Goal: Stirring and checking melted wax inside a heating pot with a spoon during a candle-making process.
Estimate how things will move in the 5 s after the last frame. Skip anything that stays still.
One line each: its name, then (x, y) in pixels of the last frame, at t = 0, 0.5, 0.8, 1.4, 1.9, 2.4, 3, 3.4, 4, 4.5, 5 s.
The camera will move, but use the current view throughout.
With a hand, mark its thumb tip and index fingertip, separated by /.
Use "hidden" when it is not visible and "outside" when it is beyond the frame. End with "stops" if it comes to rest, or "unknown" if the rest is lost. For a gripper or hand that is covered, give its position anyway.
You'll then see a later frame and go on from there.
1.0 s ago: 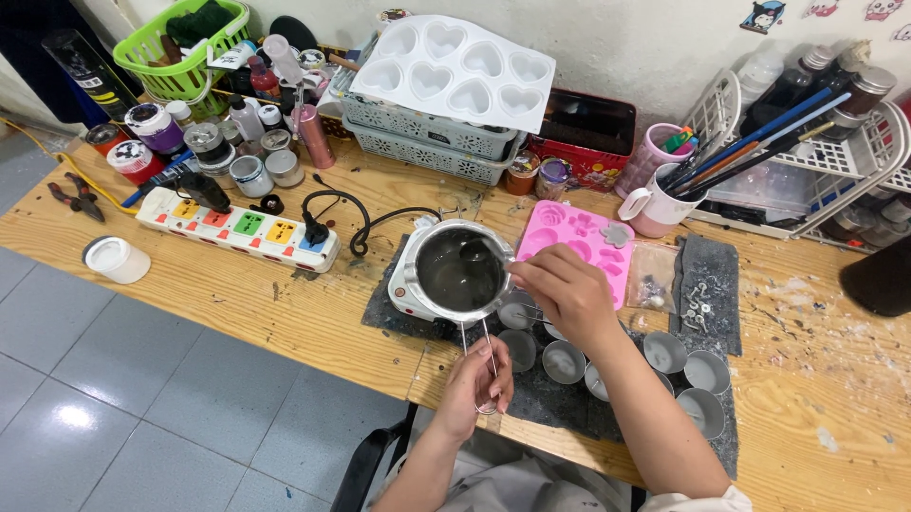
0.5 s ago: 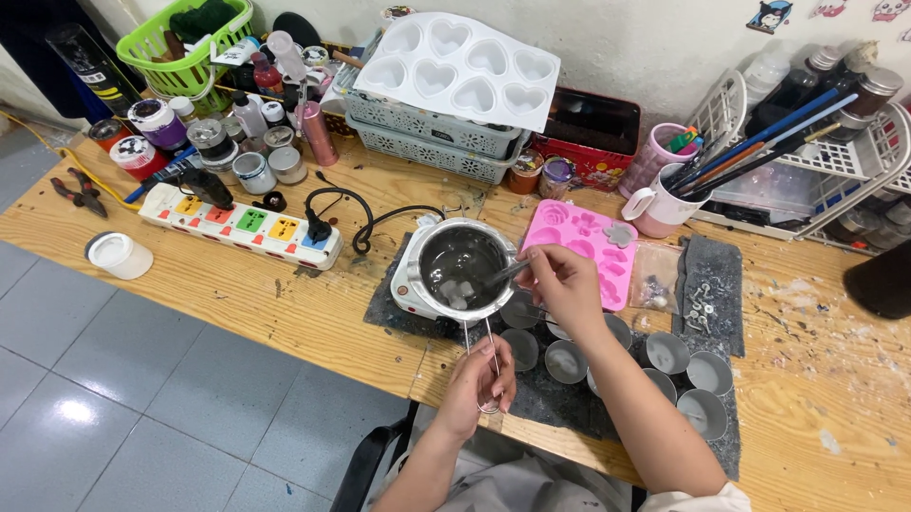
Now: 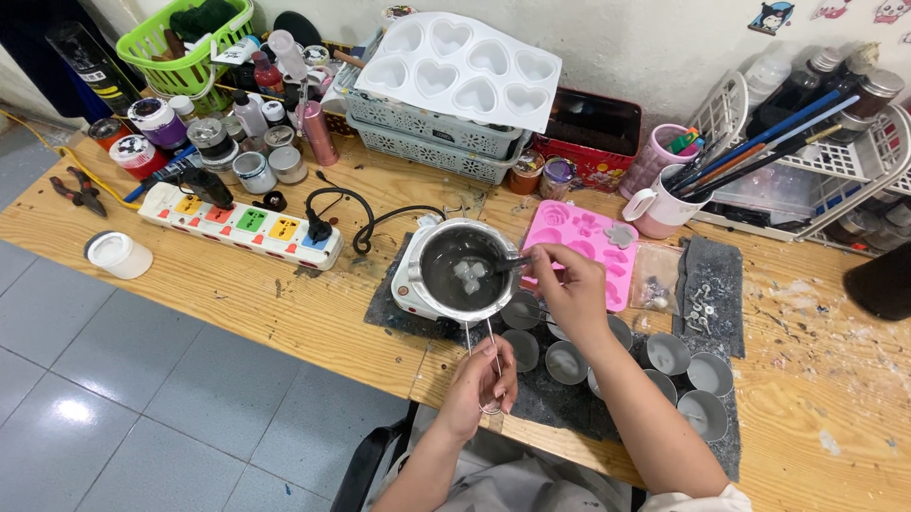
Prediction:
left hand: (489, 346)/(506, 363) (493, 345)/(508, 362) (498, 345)/(512, 356) (502, 346)/(517, 360) (501, 347)/(515, 361) (502, 347)/(517, 360) (503, 344)/(518, 353) (498, 345)/(513, 354) (445, 335)/(471, 355) (380, 324)/(396, 314) (364, 316)/(382, 310)
right hand: (538, 252)/(530, 251) (523, 260)/(508, 257) (529, 261)/(518, 253) (522, 281)/(516, 268) (536, 255)/(521, 255) (527, 261)/(512, 260) (526, 261)/(514, 260) (524, 260)/(512, 262) (537, 245)/(525, 249) (529, 254)/(523, 249) (516, 267)/(504, 264)

